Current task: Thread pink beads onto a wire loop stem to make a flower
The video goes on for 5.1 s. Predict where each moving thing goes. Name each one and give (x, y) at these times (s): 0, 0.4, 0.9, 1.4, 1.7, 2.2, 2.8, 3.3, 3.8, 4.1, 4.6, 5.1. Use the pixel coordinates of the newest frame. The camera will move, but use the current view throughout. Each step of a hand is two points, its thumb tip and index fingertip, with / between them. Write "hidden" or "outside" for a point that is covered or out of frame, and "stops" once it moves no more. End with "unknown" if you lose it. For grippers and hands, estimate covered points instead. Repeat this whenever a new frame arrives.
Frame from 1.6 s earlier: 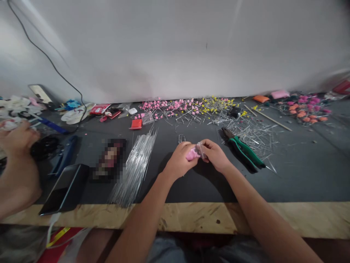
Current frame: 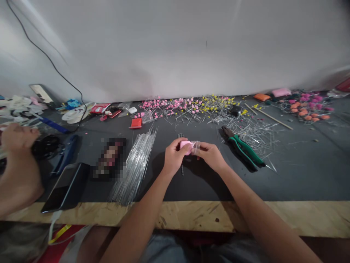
small clear bag of pink clay: (188, 147) (189, 149) (188, 148) (187, 147) (186, 147) (185, 147) (167, 138) (180, 143) (184, 145) (185, 146) stops
small piece of pink clay: hidden hidden hidden hidden hidden hidden (206, 137) (206, 154) (204, 156) (203, 157) hidden hidden
left hand: (189, 145)/(187, 141) (192, 147)/(192, 143) (189, 145)/(188, 141) (186, 143)/(185, 141) (186, 142)/(184, 141) (184, 141)/(183, 140) (164, 133)/(163, 135) (176, 137)/(175, 137) (184, 143)/(181, 139) (185, 143)/(183, 140) (191, 148)/(188, 145) (187, 145)/(184, 144)
right hand: (192, 151)/(189, 147) (193, 151)/(191, 149) (193, 150)/(189, 149) (191, 153)/(186, 145) (190, 152)/(186, 147) (190, 151)/(187, 152) (207, 137)/(207, 132) (199, 146)/(198, 144) (196, 146)/(193, 146) (195, 147)/(194, 148) (192, 150)/(195, 153) (193, 153)/(190, 152)

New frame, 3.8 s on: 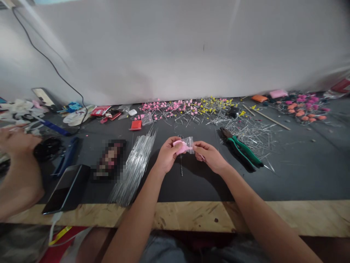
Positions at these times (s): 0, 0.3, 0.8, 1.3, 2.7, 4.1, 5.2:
small clear bag of pink clay: (183, 146) (184, 147) (185, 150) (183, 150) (179, 144) (186, 155) (159, 133)
small piece of pink clay: (203, 157) (202, 157) hidden hidden (200, 156) hidden (193, 145)
left hand: (183, 144)/(180, 140) (184, 145)/(182, 141) (190, 149)/(187, 146) (186, 146)/(183, 145) (183, 143)/(179, 142) (186, 146)/(186, 148) (157, 135)/(153, 133)
right hand: (194, 147)/(192, 147) (194, 148)/(193, 149) (191, 151)/(194, 154) (191, 154)/(189, 153) (194, 146)/(192, 150) stops

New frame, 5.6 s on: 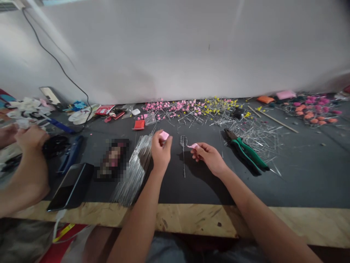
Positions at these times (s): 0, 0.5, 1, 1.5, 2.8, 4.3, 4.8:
left hand: (170, 139)/(164, 131) (194, 152)/(198, 148) (193, 151)/(198, 146) (192, 151)/(194, 146) (198, 157)/(199, 146) (192, 151)/(195, 147) (193, 151)/(195, 149)
right hand: (197, 146)/(193, 148) (196, 148)/(192, 156) (195, 149)/(193, 148) (196, 149)/(193, 147) (196, 148)/(195, 147) (195, 149)/(193, 148) (195, 149)/(193, 151)

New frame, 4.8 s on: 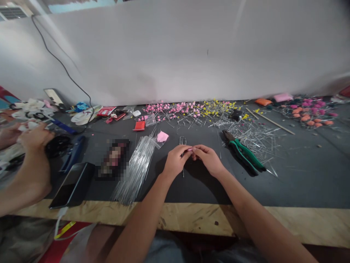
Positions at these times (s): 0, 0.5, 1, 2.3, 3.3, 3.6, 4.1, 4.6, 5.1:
small piece of pink clay: (191, 150) (195, 147) (201, 141) (192, 153) (199, 146) hidden hidden hidden hidden
left hand: (192, 152)/(193, 149) (187, 148)/(188, 147) (178, 143)/(179, 144) (191, 156)/(195, 151) (164, 143)/(165, 141) (154, 134)/(156, 131) (154, 147)/(160, 141) (155, 142)/(161, 137) (159, 141)/(159, 142)
right hand: (194, 149)/(191, 152) (200, 145)/(199, 149) (202, 143)/(200, 141) (194, 153)/(192, 154) (201, 145)/(196, 147) (198, 148)/(197, 148) (199, 146)/(197, 149) (199, 148)/(197, 147) (200, 149)/(199, 147)

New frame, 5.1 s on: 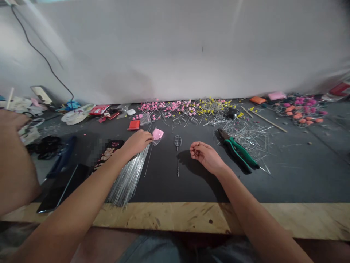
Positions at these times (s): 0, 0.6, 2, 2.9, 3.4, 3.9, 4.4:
small clear bag of pink clay: (157, 135) (158, 133) (176, 153) (162, 155) (162, 155) (162, 155) (168, 158)
small piece of pink clay: hidden hidden hidden (188, 149) (187, 152) (195, 153) hidden
left hand: (153, 141)/(154, 142) (155, 140)/(156, 140) (179, 151)/(181, 144) (185, 153)/(190, 150) (186, 153)/(187, 153) (166, 153)/(170, 155) (170, 173)/(169, 170)
right hand: (195, 148)/(193, 147) (196, 147)/(194, 146) (188, 153)/(187, 152) (188, 150)/(187, 152) (190, 152)/(191, 155) (195, 152)/(194, 148) (196, 146)/(195, 148)

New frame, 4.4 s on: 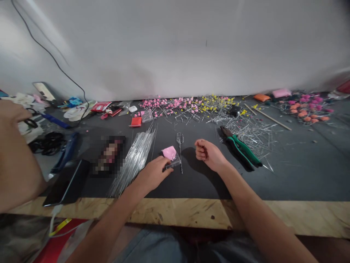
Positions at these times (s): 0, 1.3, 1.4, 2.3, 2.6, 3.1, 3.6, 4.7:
small clear bag of pink clay: (171, 155) (191, 147) (191, 149) (191, 153) (190, 153) (190, 153) (185, 148) (186, 149)
left hand: (172, 170)/(171, 166) (199, 153)/(194, 156) (196, 152)/(193, 159) (195, 160)/(195, 145) (194, 158)/(193, 146) (196, 159)/(194, 146) (189, 153)/(185, 145) (190, 153)/(186, 146)
right hand: (199, 143)/(198, 145) (193, 148)/(197, 154) (192, 148)/(197, 154) (195, 150)/(197, 153) (192, 152)/(191, 153) (193, 151)/(190, 152) (197, 146)/(195, 142) (194, 145)/(189, 144)

